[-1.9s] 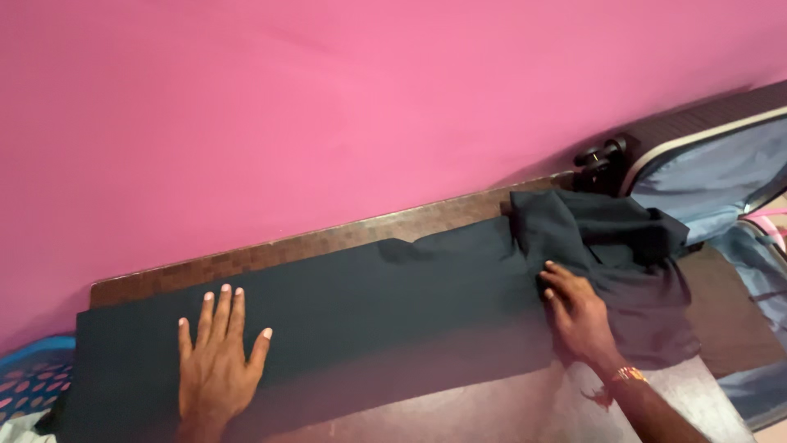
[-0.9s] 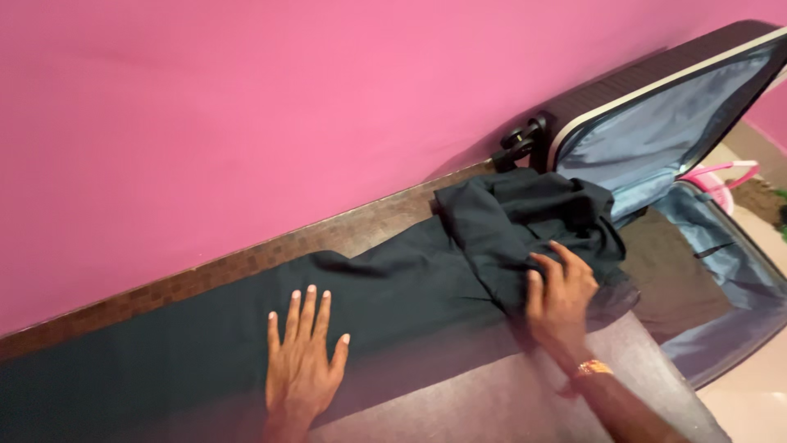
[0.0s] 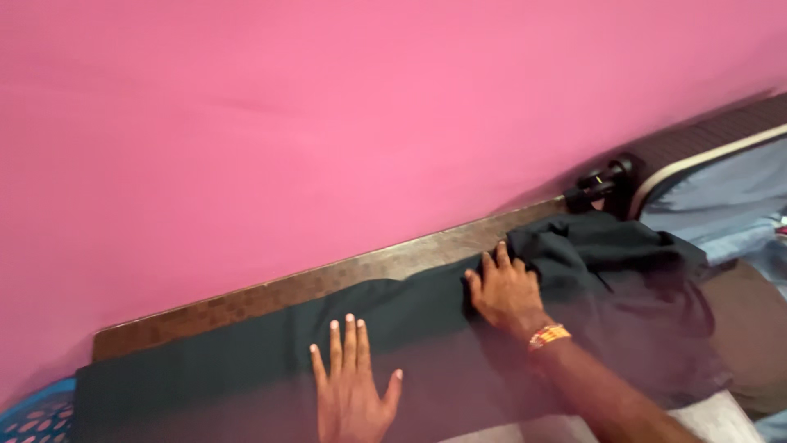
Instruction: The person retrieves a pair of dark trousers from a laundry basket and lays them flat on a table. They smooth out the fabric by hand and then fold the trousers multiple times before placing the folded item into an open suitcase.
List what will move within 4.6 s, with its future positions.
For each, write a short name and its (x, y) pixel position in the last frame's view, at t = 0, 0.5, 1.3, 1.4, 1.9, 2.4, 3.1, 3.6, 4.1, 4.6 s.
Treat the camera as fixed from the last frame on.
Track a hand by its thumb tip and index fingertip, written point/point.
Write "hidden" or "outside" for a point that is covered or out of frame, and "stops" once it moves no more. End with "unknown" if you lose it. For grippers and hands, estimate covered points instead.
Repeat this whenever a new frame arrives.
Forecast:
dark trousers: (412, 351) (414, 346) (408, 349) (408, 347) (402, 349) (392, 365) (383, 369) (381, 372) (404, 361) (391, 360)
left hand: (397, 372)/(358, 318) (396, 369)/(358, 316) (393, 371)/(357, 317) (392, 371)/(354, 317) (390, 369)/(342, 328) (230, 392)/(202, 355) (181, 414)/(141, 388) (257, 401)/(217, 372) (229, 423)/(197, 384) (228, 424)/(185, 380)
right hand: (472, 275)/(487, 252) (483, 280)/(493, 262) (486, 242)/(476, 223) (474, 254)/(468, 241) (459, 287)/(467, 240) (422, 330)/(422, 282) (453, 333)/(457, 284) (461, 330)/(469, 285) (466, 320)/(475, 274) (626, 273)/(657, 264)

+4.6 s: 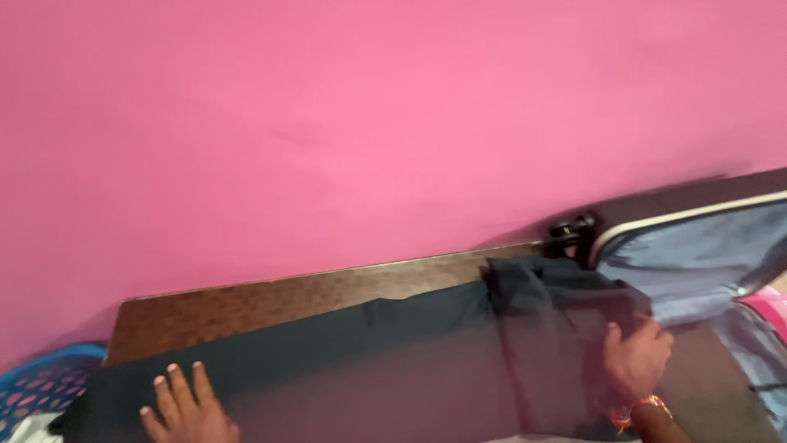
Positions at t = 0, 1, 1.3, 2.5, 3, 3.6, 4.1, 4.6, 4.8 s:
dark trousers: (387, 369) (417, 372) (413, 372) (430, 361) (424, 362) (425, 365) (418, 364) (410, 372) (410, 375)
left hand: (229, 407)/(198, 359) (481, 400)/(482, 343) (490, 408)/(476, 358) (429, 361)/(404, 317) (406, 351)/(383, 307) (405, 348)/(383, 306) (405, 345)/(381, 306) (399, 343)/(376, 305) (353, 342)/(335, 310)
right hand: (606, 321)/(634, 316) (588, 297)/(599, 287) (574, 371)/(607, 361) (480, 323)/(479, 292) (485, 291)/(486, 280) (488, 289)/(487, 281) (449, 319)/(451, 285) (456, 327)/(460, 294) (458, 328)/(460, 294)

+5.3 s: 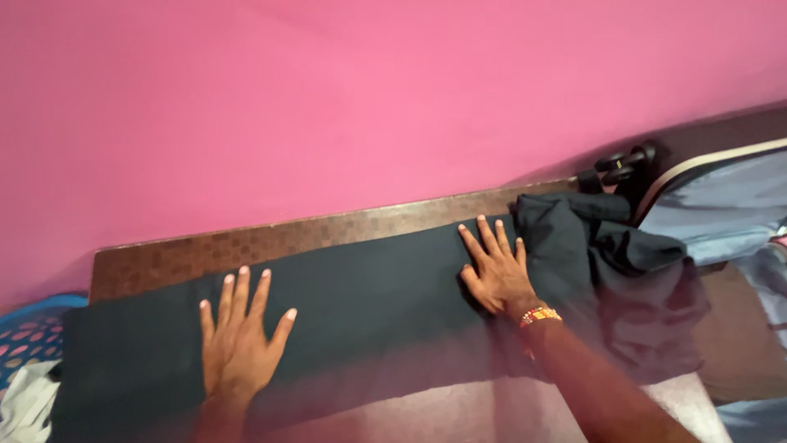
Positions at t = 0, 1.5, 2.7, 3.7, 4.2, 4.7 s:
dark trousers: (400, 317) (409, 341) (432, 347) (458, 327) (408, 306) (390, 311)
left hand: (291, 312)/(264, 268) (501, 245)/(483, 249) (555, 224)/(527, 219) (305, 211)/(315, 237) (150, 239)/(138, 249) (95, 305)/(108, 298)
right hand: (465, 269)/(463, 227) (574, 246)/(570, 237) (528, 221)/(504, 203) (343, 339)/(302, 261) (399, 350)/(394, 287) (408, 361)/(398, 326)

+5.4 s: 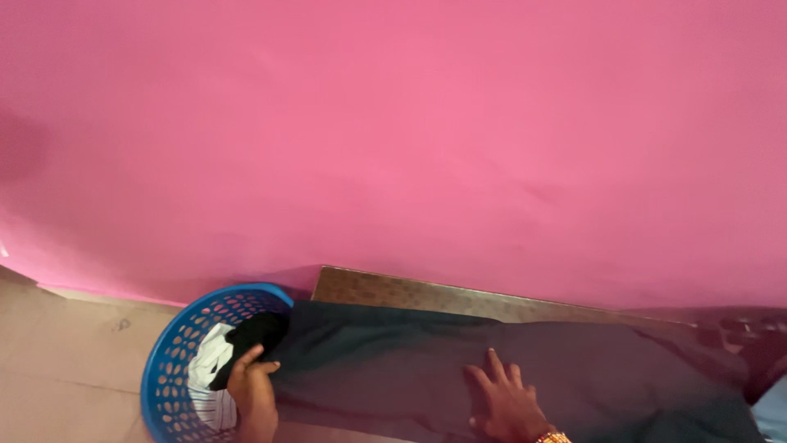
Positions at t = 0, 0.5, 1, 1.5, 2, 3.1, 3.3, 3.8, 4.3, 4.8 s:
dark trousers: (504, 381) (510, 374) (503, 373) (497, 376) (495, 370) (498, 377) (502, 376) (506, 381) (504, 376) (515, 369)
left hand: (271, 359)/(264, 345) (325, 334)/(318, 295) (321, 297)/(303, 297) (314, 305)/(267, 293) (324, 312)/(285, 280) (291, 367)/(266, 354) (303, 330)/(279, 313) (331, 332)/(336, 315) (313, 318)/(298, 305) (292, 334)/(270, 345)
right hand: (476, 426)/(468, 368) (486, 433)/(471, 365) (494, 434)/(484, 361) (478, 392)/(480, 347) (459, 391)/(457, 347) (471, 400)/(463, 354) (472, 388)/(465, 362) (505, 332)/(497, 322) (503, 324)/(506, 309) (558, 349)/(573, 339)

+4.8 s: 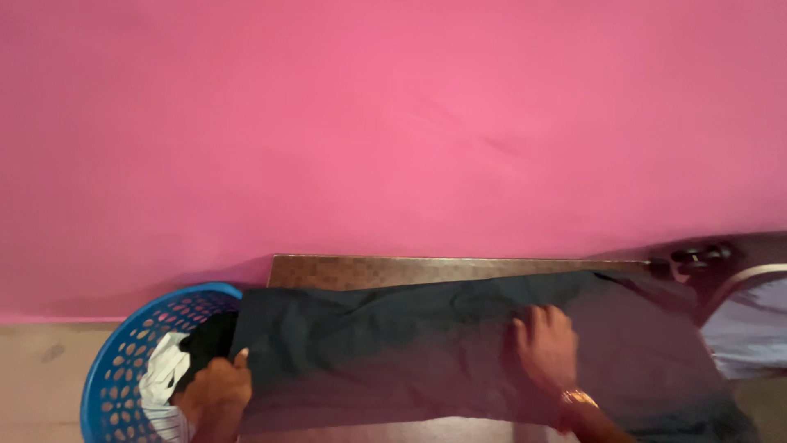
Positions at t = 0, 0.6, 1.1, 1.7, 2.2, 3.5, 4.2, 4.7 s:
dark trousers: (480, 351) (485, 356) (497, 360) (488, 360) (488, 355) (483, 351) (468, 341) (486, 334)
left hand: (244, 356)/(221, 372) (228, 389)/(202, 370) (317, 335)/(314, 319) (338, 306)/(340, 300) (347, 344)/(322, 306) (273, 307)/(263, 308) (402, 329)/(396, 292) (400, 328)/(393, 289)
right hand: (519, 323)/(531, 311) (563, 367)/(580, 335) (512, 362)/(508, 345) (491, 363)/(480, 324) (492, 357)/(485, 320) (495, 355)/(491, 324) (543, 331)/(548, 299) (571, 300)/(577, 270)

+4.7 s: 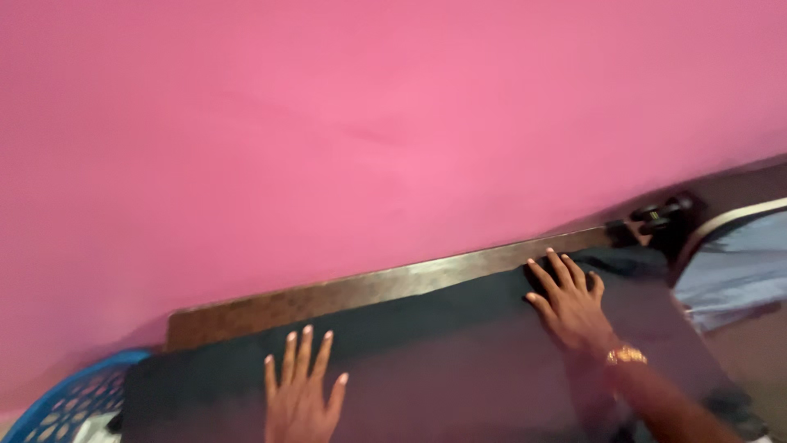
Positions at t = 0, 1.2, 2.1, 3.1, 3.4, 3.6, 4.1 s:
dark trousers: (443, 359) (485, 369) (499, 370) (516, 362) stops
left hand: (342, 375)/(326, 331) (384, 369)/(369, 328) (473, 402)/(469, 355) (469, 402)/(465, 353) (470, 399)/(465, 350) (468, 398)/(462, 349) (478, 402)/(461, 347)
right hand: (530, 297)/(533, 261) (736, 399)/(766, 423) outside (623, 265)/(630, 260) (624, 266)/(644, 265) (621, 261)/(644, 257) (559, 310)/(553, 272)

